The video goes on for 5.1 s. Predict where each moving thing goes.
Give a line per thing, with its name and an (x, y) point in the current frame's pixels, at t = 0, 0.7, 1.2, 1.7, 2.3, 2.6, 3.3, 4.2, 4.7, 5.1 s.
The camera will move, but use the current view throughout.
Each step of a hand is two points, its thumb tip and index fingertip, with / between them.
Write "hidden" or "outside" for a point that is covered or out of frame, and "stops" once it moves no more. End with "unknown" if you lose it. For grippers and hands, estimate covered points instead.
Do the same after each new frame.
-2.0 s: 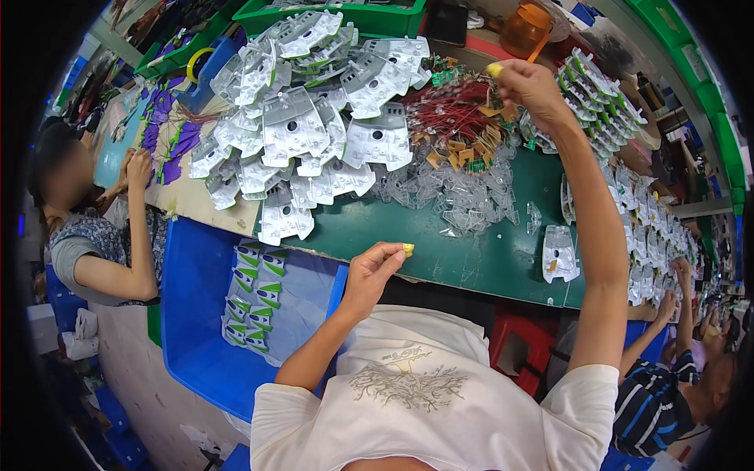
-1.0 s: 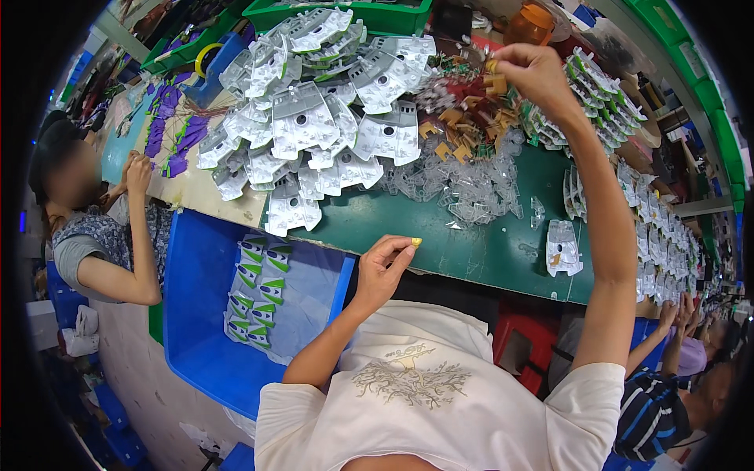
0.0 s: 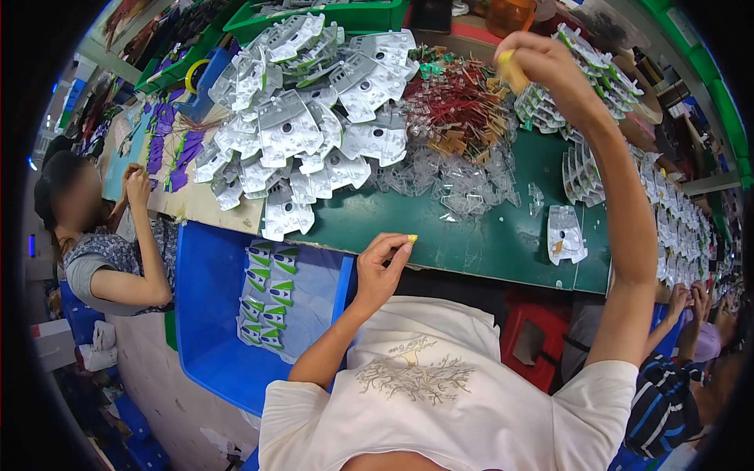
silver plastic housing: (286, 214) (286, 214) (286, 214) (286, 214) (286, 214) (295, 223) (432, 250) (439, 264) stops
small circuit board with red wires: (512, 74) (494, 243) hidden hidden hidden hidden hidden hidden hidden hidden
clear plastic lens: hidden hidden hidden hidden hidden hidden hidden hidden (393, 236) (429, 245)
left hand: (408, 247)/(408, 241) (419, 230)/(428, 221) (433, 245)/(431, 229) (432, 255)/(425, 235) (370, 264)/(366, 236) (302, 253)/(299, 241) (432, 286)/(428, 265) (400, 249)/(410, 233) (398, 242)/(391, 231) (402, 264)/(414, 248)
right hand: (505, 59)/(498, 65) (494, 234)/(488, 233) (458, 252)/(449, 233) (446, 252)/(442, 244) (410, 264)/(406, 261) (434, 278)/(434, 271) (454, 256)/(452, 248) (463, 271)/(451, 258) (467, 266)/(450, 256) (464, 265)/(451, 255)

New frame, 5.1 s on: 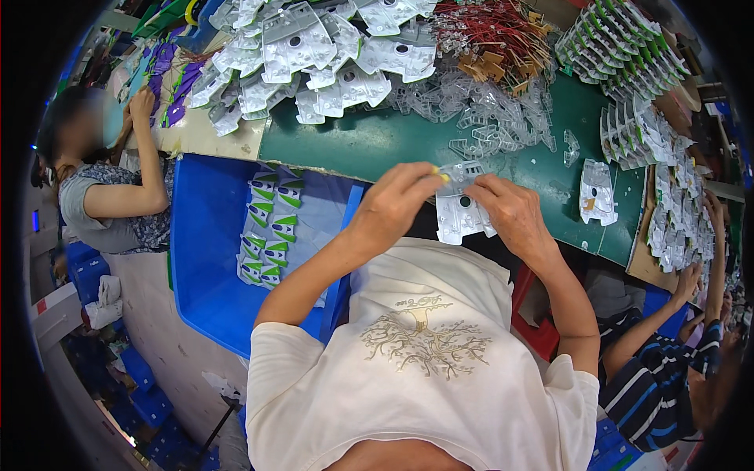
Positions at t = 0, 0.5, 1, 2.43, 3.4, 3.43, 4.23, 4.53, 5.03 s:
silver plastic housing: (463, 204) (467, 202) (473, 197) (478, 202) (472, 202) (472, 201) (492, 194) (503, 187) (563, 192)
small circuit board with red wires: hidden hidden hidden (493, 241) (458, 217) (458, 217) (474, 220) (498, 215) (531, 207)
clear plastic lens: (452, 175) (466, 173) (476, 168) hidden hidden hidden (472, 166) (481, 159) (541, 163)
left hand: (418, 194)/(434, 176) (445, 197)/(454, 187) (457, 196)/(480, 163) (453, 191)/(485, 158) (452, 188)/(482, 154) (452, 188)/(482, 154) (468, 237)/(487, 191) (460, 220)/(478, 199) (476, 226)/(490, 199)
right hand: (488, 203)/(476, 190) (485, 193)/(486, 186) (492, 215)/(493, 197) (511, 249)/(504, 243) (472, 235)/(475, 222) (470, 238)/(474, 223) (505, 225)/(514, 219) (511, 220)/(520, 216) (563, 226)/(573, 221)

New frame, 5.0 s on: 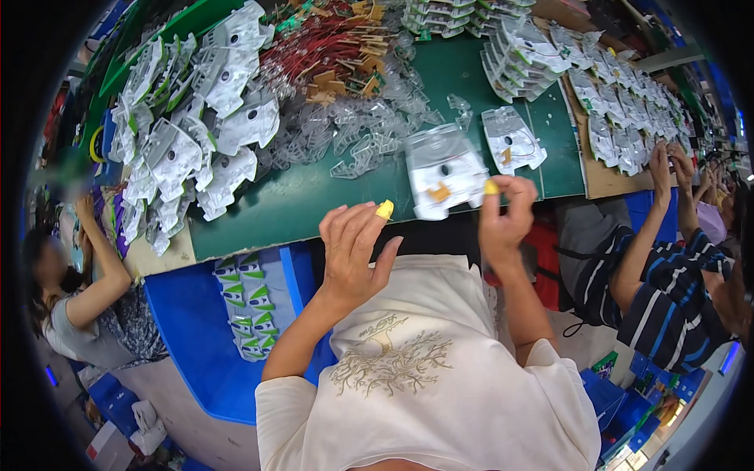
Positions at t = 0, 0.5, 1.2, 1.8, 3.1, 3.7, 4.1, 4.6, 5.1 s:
silver plastic housing: (445, 171) (511, 138) stops
small circuit board with red wires: (439, 193) (515, 151) stops
left hand: (393, 239)/(384, 211) (398, 207)/(404, 191) (383, 217)/(385, 205) (347, 209)/(355, 176) (341, 199)/(347, 179) (337, 191)/(334, 177) (346, 193)/(330, 178) (304, 202)/(310, 177) (188, 172)/(184, 153)
right hand: (490, 191)/(496, 182) (559, 155)/(565, 148) (407, 215)/(394, 198) (398, 226)/(392, 222) (406, 90)/(403, 92) (393, 176)/(379, 172) (366, 187)/(361, 178) (330, 196)/(320, 195) (368, 174)/(363, 171)

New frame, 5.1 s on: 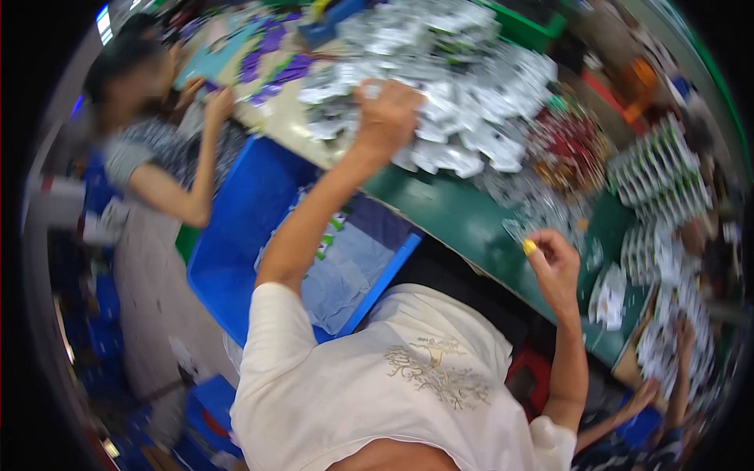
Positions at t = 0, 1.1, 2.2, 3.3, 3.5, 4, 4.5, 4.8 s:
silver plastic housing: (406, 89) (498, 275) (508, 277) (510, 278) (510, 277) (601, 296) (620, 298) (620, 298)
small circuit board with red wires: hidden hidden hidden (492, 286) (494, 287) (581, 301) (606, 305) hidden
clear plastic lens: hidden hidden (515, 254) (521, 254) (520, 254) (608, 275) hidden hidden
left hand: (406, 114)/(420, 101) (495, 253)/(505, 245) (494, 272)/(507, 261) (498, 269)/(532, 244) (497, 266)/(528, 242) (495, 234)/(511, 207) (494, 245)/(509, 219) (496, 246)/(510, 224)
right hand: (530, 247)/(529, 243) (511, 284)/(511, 273) (523, 276)/(524, 269) (503, 311)/(505, 297) (522, 313)/(530, 298) (603, 329)/(614, 323) (630, 324)/(639, 319) (577, 216)/(584, 204)

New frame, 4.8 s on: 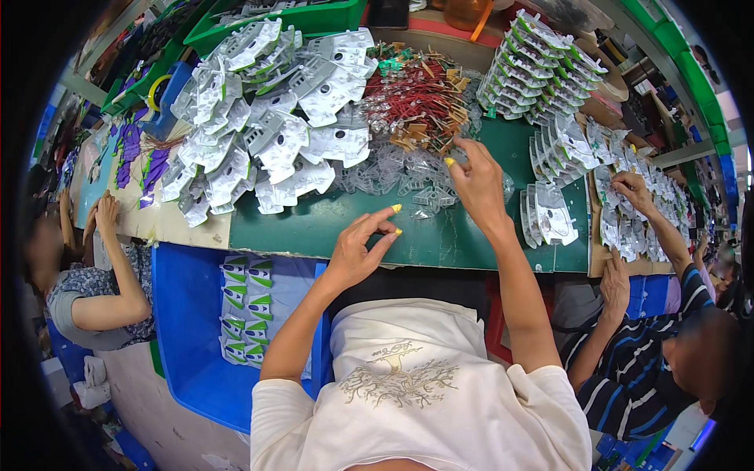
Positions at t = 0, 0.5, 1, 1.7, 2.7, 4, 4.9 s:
silver plastic housing: hidden hidden hidden hidden (380, 216) (406, 259) (407, 259)
small circuit board with red wires: (459, 161) hidden hidden hidden (473, 266) hidden hidden
clear plastic lens: hidden hidden hidden hidden hidden (373, 207) (357, 231)
left hand: (394, 236)/(395, 210) (392, 229)/(392, 205) (403, 231)/(402, 217) (407, 247)/(411, 233) (375, 249)/(386, 242) (363, 233)/(376, 215) (357, 235)/(357, 223)
right hand: (458, 163)/(459, 148) (462, 211)/(450, 193) (444, 240)/(433, 222) (420, 250)/(413, 245) (463, 235)/(460, 228) (429, 255)/(420, 249) (430, 253)/(418, 247)

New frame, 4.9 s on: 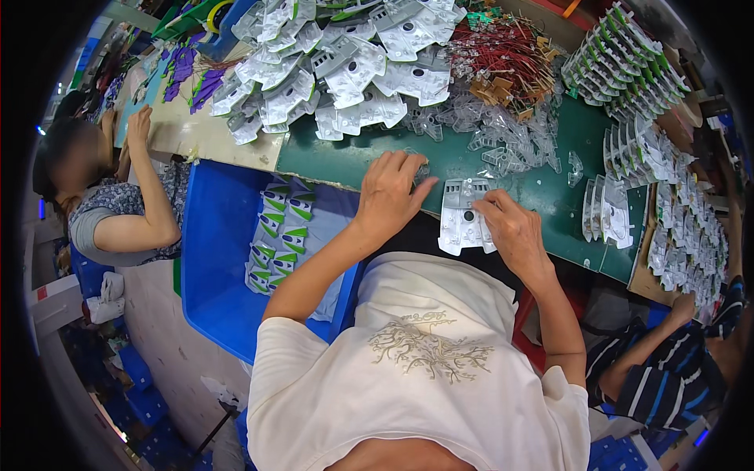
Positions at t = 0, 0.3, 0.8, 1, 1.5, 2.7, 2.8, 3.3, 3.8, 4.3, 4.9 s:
silver plastic housing: (467, 215) (468, 217) (469, 217) (471, 216) (470, 216) (472, 215) (474, 216) (607, 220) (627, 216) stops
small circuit board with red wires: hidden hidden hidden hidden hidden (460, 229) (461, 228) (588, 232) hidden hidden hidden
small circuit board with red wires: hidden hidden hidden hidden hidden hidden hidden hidden hidden (570, 99) (548, 174)
clear plastic lens: (422, 173) (470, 187) (474, 190) (477, 189) (480, 189) (482, 186) (484, 187) (607, 189) hidden hidden hidden
left hand: (421, 177)/(424, 165) (442, 206)/(452, 194) (454, 212)/(462, 201) (458, 211)/(465, 190) (458, 210)/(481, 176) (462, 206)/(488, 165) (463, 205)/(488, 165) (473, 203)/(486, 175) (468, 202)/(480, 180) (466, 189)/(472, 175) (470, 162)/(478, 144)
right hand: (491, 216)/(481, 205) (492, 214)/(482, 204) (492, 212)/(492, 204) (491, 225)/(495, 210) (487, 231)/(492, 213) (499, 248)/(497, 236) (506, 246)/(506, 234) (622, 255)/(631, 249) (649, 245)/(656, 241) (580, 88)/(573, 82) (548, 173)/(548, 166)

